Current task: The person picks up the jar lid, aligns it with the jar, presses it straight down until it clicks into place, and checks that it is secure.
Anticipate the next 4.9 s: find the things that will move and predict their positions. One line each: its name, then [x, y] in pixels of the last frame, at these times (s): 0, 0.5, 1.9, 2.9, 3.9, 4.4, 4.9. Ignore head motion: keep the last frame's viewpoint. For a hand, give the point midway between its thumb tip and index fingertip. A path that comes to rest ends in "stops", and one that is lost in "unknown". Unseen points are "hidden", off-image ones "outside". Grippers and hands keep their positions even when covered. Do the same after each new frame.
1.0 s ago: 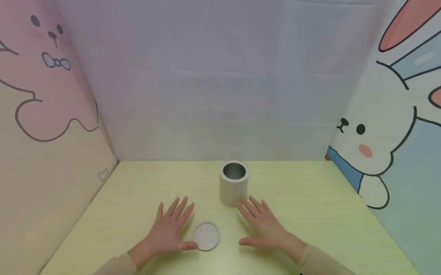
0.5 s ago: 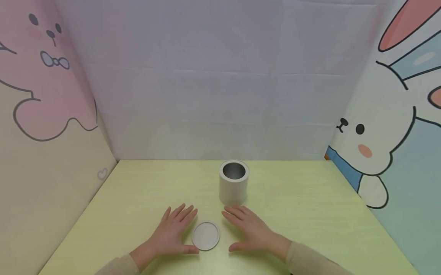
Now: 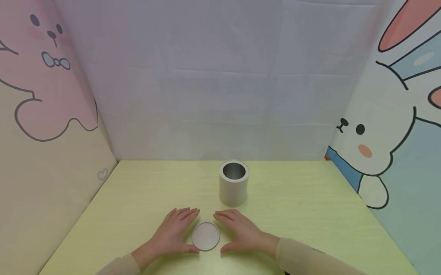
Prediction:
round white jar lid: [206, 236] [206, 236] [206, 234] [207, 233] [210, 216] [216, 215] [225, 205]
left hand: [198, 231] [198, 234] [200, 235] [201, 233] [203, 217] [207, 216] [216, 206]
right hand: [216, 233] [214, 232] [211, 233] [212, 233] [218, 217] [223, 216] [232, 207]

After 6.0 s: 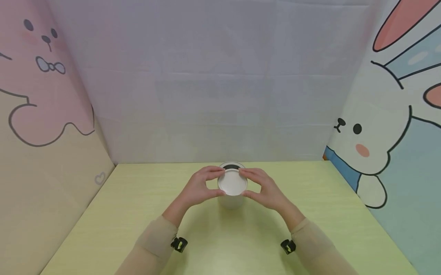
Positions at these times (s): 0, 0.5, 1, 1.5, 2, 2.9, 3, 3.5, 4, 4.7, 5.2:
round white jar lid: [232, 182] [232, 173] [232, 169] [232, 170] [232, 171] stops
left hand: [224, 182] [224, 173] stops
right hand: [239, 184] [239, 174] [238, 170] [238, 171] [238, 171] stops

